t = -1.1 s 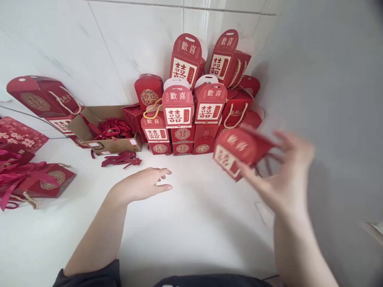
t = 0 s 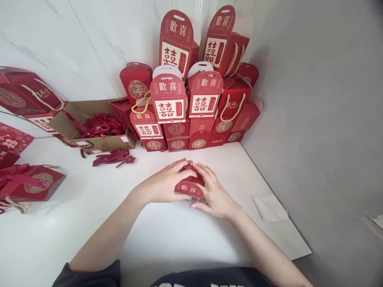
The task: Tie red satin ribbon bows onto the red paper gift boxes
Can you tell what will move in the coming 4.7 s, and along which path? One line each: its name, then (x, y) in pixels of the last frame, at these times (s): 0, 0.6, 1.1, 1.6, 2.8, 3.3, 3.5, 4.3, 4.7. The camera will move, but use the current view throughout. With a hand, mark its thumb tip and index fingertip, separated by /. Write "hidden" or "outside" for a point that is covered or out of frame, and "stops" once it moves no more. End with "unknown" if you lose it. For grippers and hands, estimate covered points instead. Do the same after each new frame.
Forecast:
red gift box with red cord handle: (190, 184) (194, 184) (192, 184) (190, 182) (180, 183) (180, 182) (180, 183) (179, 188) (179, 188)
red satin ribbon: hidden hidden hidden hidden (82, 130) (84, 124) (61, 109) (176, 174) (191, 167)
left hand: (191, 199)/(198, 177) (187, 201)/(190, 181) (189, 199)/(197, 179) (186, 190)/(192, 178) (89, 129)/(86, 125) (80, 106)/(78, 106) (34, 76)/(42, 77) (177, 175)/(178, 181) (182, 180)/(181, 169)
right hand: (191, 208)/(186, 181) (201, 207)/(196, 185) (199, 197)/(197, 190) (200, 189)/(197, 176) (189, 200)/(183, 182) (190, 200)/(183, 181) (189, 201)/(183, 182) (183, 169)/(176, 169) (191, 155)/(192, 155)

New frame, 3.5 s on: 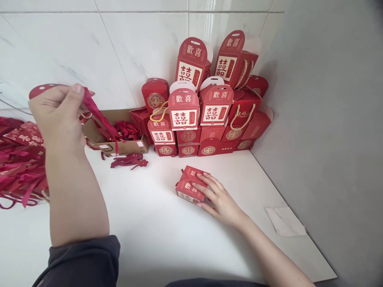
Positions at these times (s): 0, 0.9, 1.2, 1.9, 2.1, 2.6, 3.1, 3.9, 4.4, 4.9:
red gift box with red cord handle: (192, 186) (195, 187) (195, 187) (195, 187) (195, 187) (195, 187) (195, 187) (183, 175) (186, 181) (186, 181)
red satin ribbon: (99, 116) (190, 175) (204, 170) (209, 165) (206, 165) (224, 176) (239, 203) (214, 170) (212, 176) (212, 176)
left hand: (86, 92)/(90, 92) (191, 177)/(191, 183) (196, 181)/(195, 171) (197, 184)/(208, 180) (202, 181)/(206, 181) (205, 221)/(214, 224) (212, 255)/(216, 262) (178, 181)/(189, 166) (184, 186)/(194, 174) (187, 180)/(195, 172)
right hand: (200, 204)/(194, 185) (197, 171)/(191, 170) (204, 159)/(205, 159) (211, 152)/(203, 155) (211, 152)/(206, 154) (242, 134)/(237, 138) unknown

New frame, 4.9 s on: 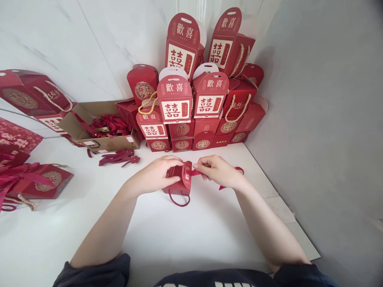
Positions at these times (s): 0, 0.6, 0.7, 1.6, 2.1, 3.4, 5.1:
red satin ribbon: (206, 171) (206, 172) (206, 172) (197, 170) (185, 164) (181, 167) (193, 173)
left hand: (180, 177)/(188, 168) (181, 179)/(189, 170) (182, 179)/(189, 170) (180, 166)/(180, 170) (175, 175)/(167, 167) (172, 175)/(176, 163) unknown
right hand: (196, 164)/(206, 177) (196, 164)/(208, 177) (197, 165)/(208, 177) (191, 164)/(192, 169) (178, 152)/(184, 151) (179, 163)/(176, 163) (206, 163)/(205, 167)

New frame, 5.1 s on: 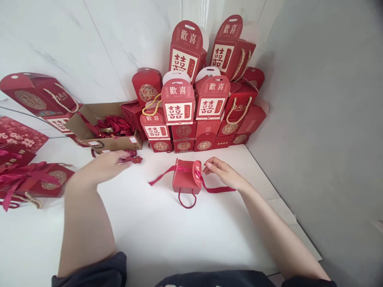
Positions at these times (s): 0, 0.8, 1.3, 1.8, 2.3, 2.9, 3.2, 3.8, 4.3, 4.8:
red gift box with red cord handle: (187, 177) (189, 178) (188, 179) (189, 180) (188, 179) (187, 180) (184, 180) (185, 194) (196, 190) (195, 190)
red satin ribbon: (195, 174) (193, 173) (194, 175) (192, 174) (190, 175) (189, 172) (190, 171) (197, 171) (199, 153) (198, 155)
right hand: (208, 164)/(206, 168) (202, 180)/(205, 182) (203, 196)/(206, 192) (213, 168)/(207, 186) (209, 181)/(212, 177) (226, 167)/(222, 168) (237, 158)/(231, 156) (249, 136)/(239, 131) (214, 134)/(213, 136) (210, 135)/(202, 146)

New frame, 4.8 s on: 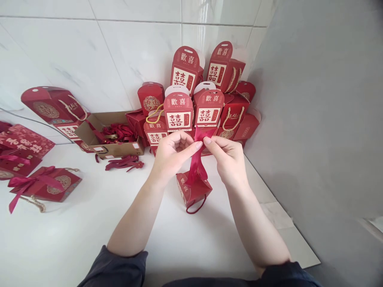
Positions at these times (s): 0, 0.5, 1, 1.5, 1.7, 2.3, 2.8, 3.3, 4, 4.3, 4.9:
red satin ribbon: (197, 157) (197, 160) (202, 150) (206, 151) (207, 152) (207, 153) (203, 156) (203, 173) stops
left hand: (204, 144)/(194, 148) (198, 151)/(192, 145) (195, 192)/(206, 171) (196, 191)/(205, 176) (197, 191)/(204, 185) (199, 187)/(202, 184) (202, 187)/(198, 188) (201, 187)/(201, 186) stops
right hand: (206, 139)/(200, 149) (201, 138)/(198, 149) (208, 127)/(200, 139) (215, 125)/(205, 134) (216, 125)/(205, 135) (216, 127)/(209, 139) (217, 142)/(216, 144) (209, 183)/(203, 177) (210, 174)/(211, 175) (208, 176)/(206, 175) (204, 175)/(204, 176)

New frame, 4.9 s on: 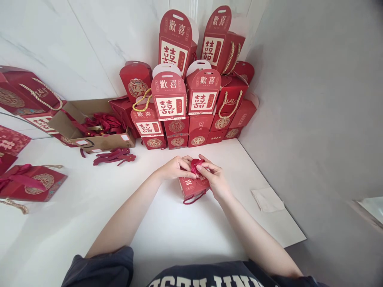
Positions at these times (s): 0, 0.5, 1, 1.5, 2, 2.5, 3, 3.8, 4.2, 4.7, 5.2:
red gift box with red cord handle: (194, 183) (192, 180) (192, 186) (196, 183) (196, 183) (193, 184) (194, 184) (194, 178) (196, 178) (197, 178) (199, 178)
red satin ribbon: (196, 167) (175, 167) (177, 188) (180, 183) (189, 176) (183, 181) (200, 179) (201, 176) (203, 174) (204, 175) (207, 163)
left hand: (196, 178)/(196, 178) (196, 171)/(191, 178) (196, 175)/(191, 177) (198, 178)/(192, 181) (197, 177)/(198, 177) (196, 178)/(197, 177) (193, 173)/(194, 174) (194, 167)/(196, 168) (195, 166)/(196, 167) (195, 167)/(197, 168) (197, 170)/(199, 170)
right hand: (199, 166)/(198, 168) (180, 190)/(175, 192) (188, 173)/(184, 173) (191, 159)/(191, 167) (202, 169)/(204, 168) (201, 188)/(199, 187) (200, 168)/(195, 170) (203, 165)/(200, 163) (205, 164)/(203, 161) (203, 161)/(197, 158) (224, 155)/(218, 150)

